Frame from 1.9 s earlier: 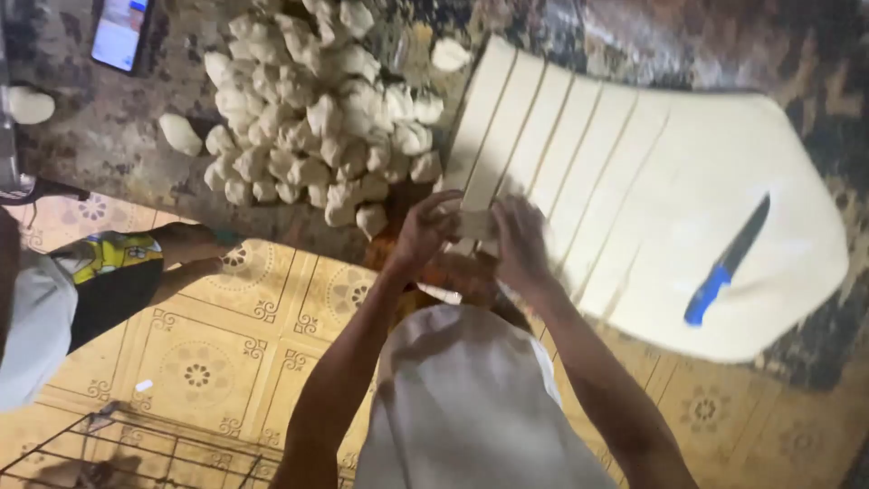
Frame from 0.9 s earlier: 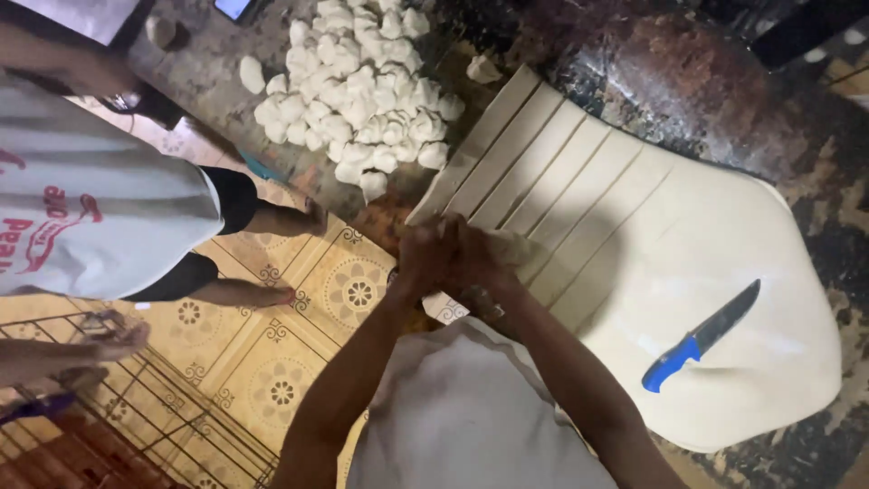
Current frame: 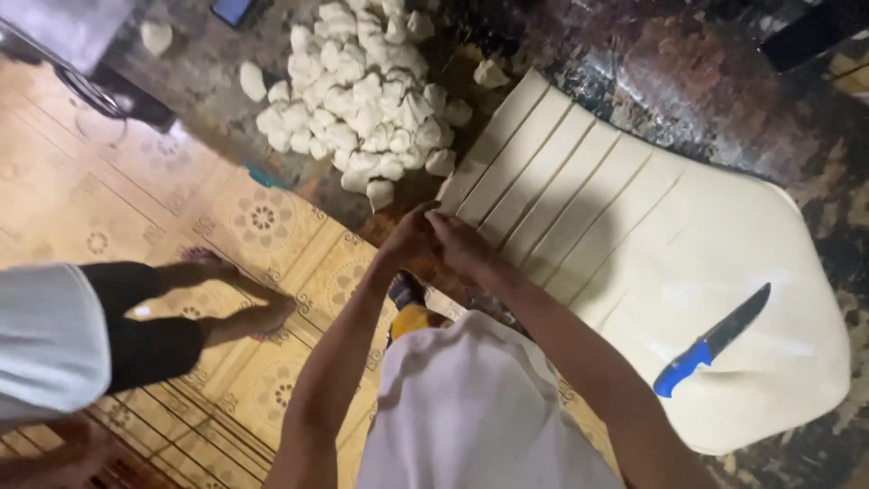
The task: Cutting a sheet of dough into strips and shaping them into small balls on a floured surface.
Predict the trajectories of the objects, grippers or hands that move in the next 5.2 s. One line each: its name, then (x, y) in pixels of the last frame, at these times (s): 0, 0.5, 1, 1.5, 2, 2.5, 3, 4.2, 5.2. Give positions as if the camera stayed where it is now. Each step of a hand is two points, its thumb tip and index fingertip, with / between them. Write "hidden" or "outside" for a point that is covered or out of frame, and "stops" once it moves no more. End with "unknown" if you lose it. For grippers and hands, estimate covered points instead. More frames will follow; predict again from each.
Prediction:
short dough strip: (448, 234) (458, 247) (464, 250) (479, 234) (486, 247) (492, 204) (486, 235) (490, 237) (492, 222)
left hand: (439, 241)/(441, 202) (463, 221)/(458, 227) (464, 197)/(455, 201) (479, 225)/(486, 224) (485, 239)/(475, 229) (468, 180)/(449, 124) (497, 214)/(488, 216) (494, 215)/(492, 228) (475, 160)/(457, 139)
right hand: (435, 241)/(420, 218) (461, 262)/(458, 221) (464, 273)/(468, 254) (495, 247)/(479, 231) (487, 258)/(495, 261) (475, 201)/(492, 211) (488, 253)/(491, 226) (489, 244)/(493, 211) (449, 271)/(459, 274)

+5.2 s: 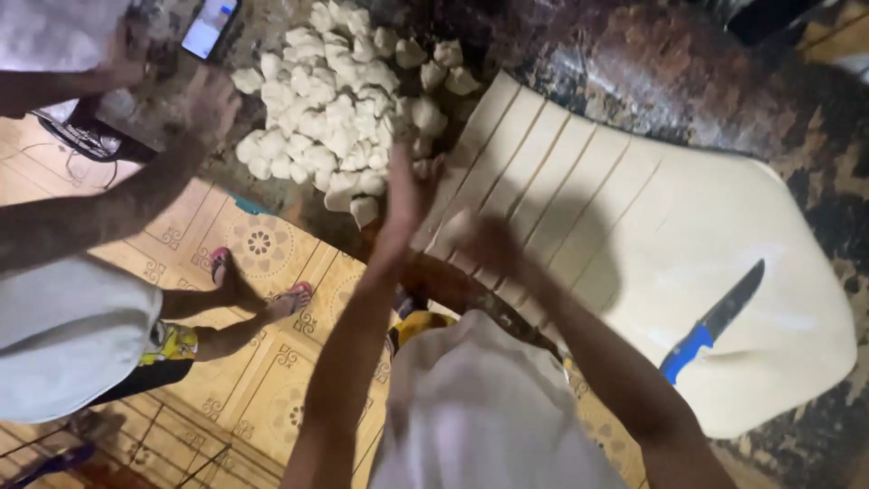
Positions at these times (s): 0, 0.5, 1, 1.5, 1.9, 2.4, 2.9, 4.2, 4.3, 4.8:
blue-handled knife: (711, 323) (711, 323) (711, 323) (711, 323) (727, 315) (721, 320) (489, 121) (520, 144) (483, 192) (475, 240)
short dough strip: (460, 225) (471, 245) (455, 264) (430, 273) hidden hidden hidden hidden hidden hidden
left hand: (442, 163)/(423, 144) (473, 245)/(465, 250) (453, 207)/(447, 204) (431, 265)/(431, 249) (407, 234)/(395, 230) (418, 231)/(415, 224) (405, 201)/(414, 186) (419, 227)/(423, 215) (414, 227)/(418, 214) (413, 223)/(418, 209)
right hand: (422, 278)/(433, 280) (459, 267)/(471, 236) (434, 286)/(445, 285) (441, 298)/(459, 264) (682, 335)/(717, 334) (696, 325)/(702, 325) (486, 150)/(506, 108) (515, 149)/(522, 144) (469, 202)/(492, 183) (449, 277)/(482, 232)

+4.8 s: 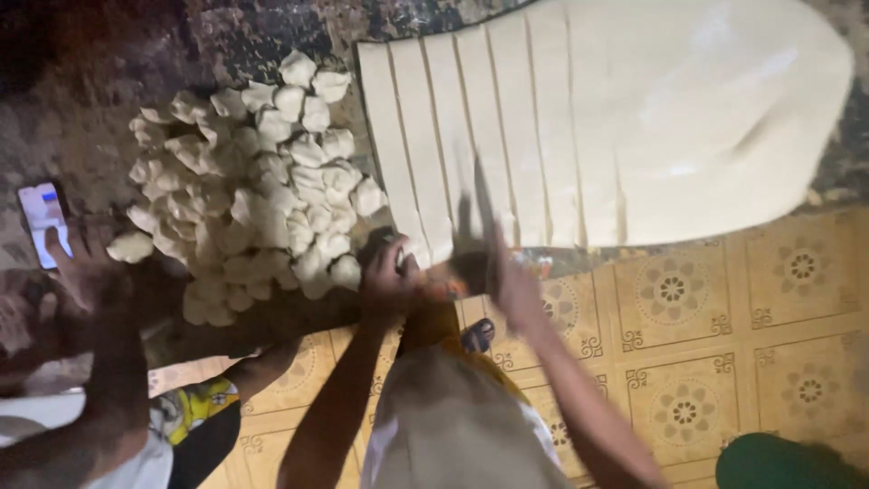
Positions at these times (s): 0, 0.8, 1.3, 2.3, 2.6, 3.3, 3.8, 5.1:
blue-handled knife: (489, 231) (533, 316) (507, 46) (549, 39) (562, 201) (586, 34) (655, 294) (702, 216)
left hand: (410, 253)/(404, 238) (420, 253)/(413, 237) (427, 243)/(412, 230) (424, 241)/(411, 228) (423, 242)/(405, 228) (435, 230)/(411, 217) (432, 236)/(402, 226) (511, 233)/(498, 206)
right hand: (491, 281)/(485, 216) (540, 363)/(533, 305) (507, 71)/(499, 87) (551, 68)/(549, 10) (560, 223)/(559, 178) (577, 63)/(577, 17) (651, 336)/(641, 284) (690, 262)/(691, 205)

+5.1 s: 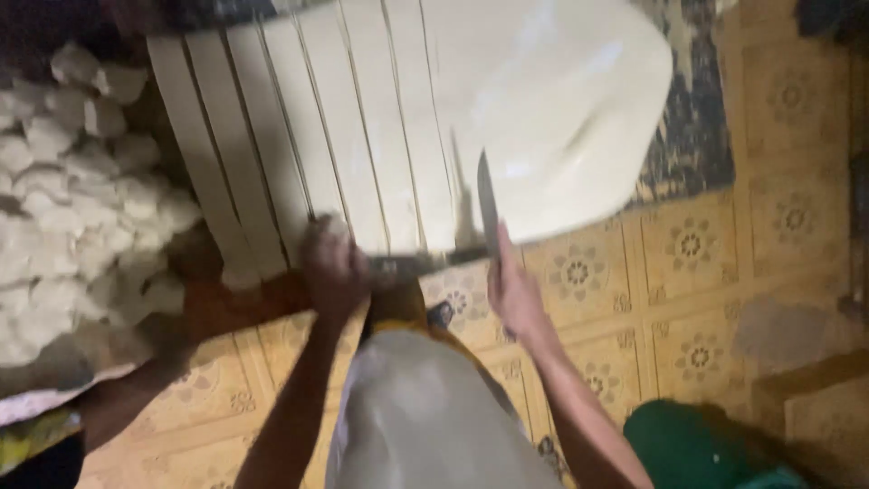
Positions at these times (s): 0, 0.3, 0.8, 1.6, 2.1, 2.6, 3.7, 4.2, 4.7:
blue-handled knife: (492, 231) (483, 10) (509, 272) (515, 33) (567, 296) (556, 6) (590, 34) (617, 275) (637, 43)
left hand: (351, 243)/(332, 215) (373, 232)/(362, 199) (379, 238)/(368, 206) (423, 226)/(414, 196) (439, 228)/(429, 198) (463, 232)/(455, 200) (494, 235)/(478, 200) (490, 240)/(479, 206) (487, 233)/(475, 199)
right hand: (491, 276)/(490, 218) (475, 24)/outside (505, 283)/(499, 241) (508, 42)/(506, 11) (580, 322)/(571, 280) (554, 7)/outside (585, 34)/outside (628, 304)/(622, 259) (639, 63)/(650, 14)

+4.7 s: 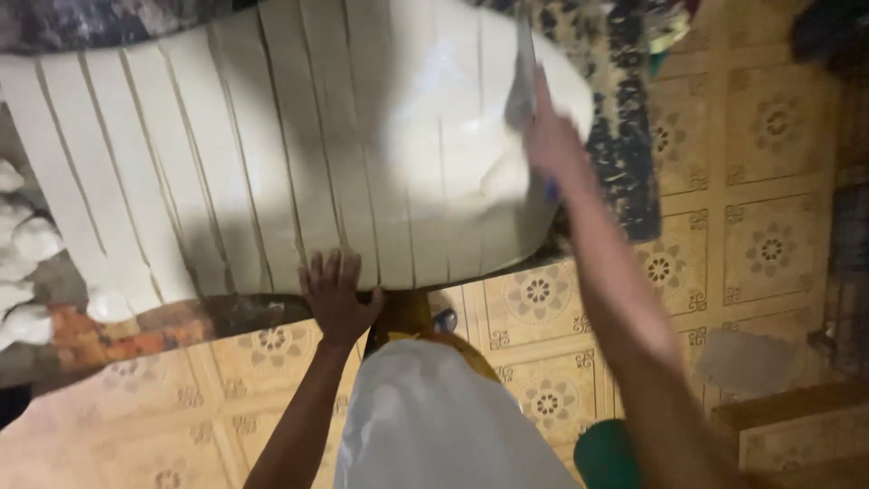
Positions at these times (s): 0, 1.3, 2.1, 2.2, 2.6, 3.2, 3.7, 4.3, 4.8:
blue-handled knife: (535, 102) (557, 122) outside outside stops
long dough strip: (57, 183) (57, 183) (57, 183) (57, 183) (44, 188) outside (48, 357) (228, 253) (218, 264)
left hand: (378, 289)/(357, 257) (372, 284)/(353, 248) (368, 282)/(347, 250) (345, 282)/(324, 249) (26, 137)/outside outside (65, 410)/(16, 415) (166, 376)/(158, 356) (166, 341)/(204, 351)
right hand: (526, 128)/(537, 77) (538, 148)/(554, 101) (522, 25)/outside (504, 16)/outside (358, 191)/(355, 184) (46, 243)/(47, 202) (39, 344)/(32, 331) (200, 370)/(162, 342) (148, 407)/(140, 364)

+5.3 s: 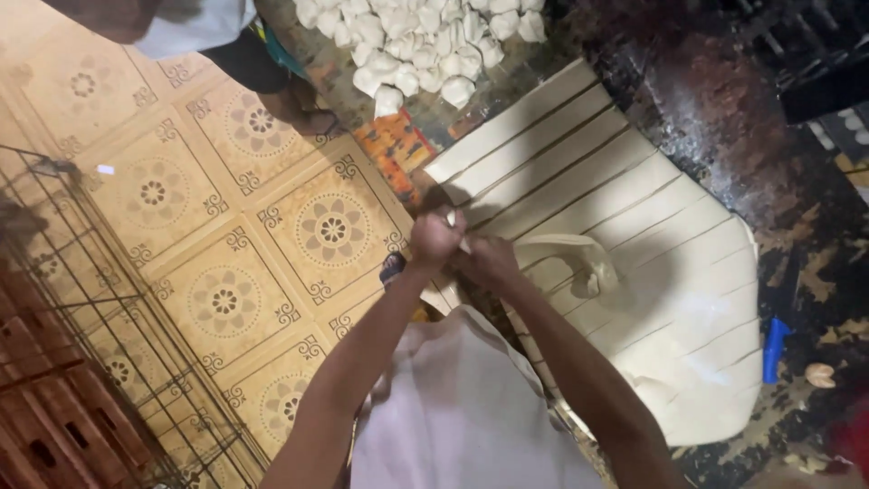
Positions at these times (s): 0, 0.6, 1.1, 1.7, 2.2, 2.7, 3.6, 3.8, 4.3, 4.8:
long dough strip: (546, 244) (567, 250) (557, 261) (557, 266) (557, 268) (557, 259) (554, 233) (549, 256) (540, 259) (536, 204)
left hand: (462, 214)/(452, 234) (478, 244)/(478, 228) (457, 199)/(450, 212) (479, 242)/(482, 230) (478, 205)/(469, 224) (495, 253)/(494, 234) (483, 195)/(463, 141) (509, 232)/(496, 222) (501, 225)/(485, 243) (503, 183)/(483, 138)
right hand: (454, 254)/(468, 253) (469, 251)/(482, 235) (446, 265)/(451, 252) (477, 248)/(477, 232) (464, 250)/(474, 244) (487, 251)/(490, 241) (494, 194)/(497, 183) (476, 242)/(484, 216) (489, 236)/(495, 232) (510, 192)/(506, 184)

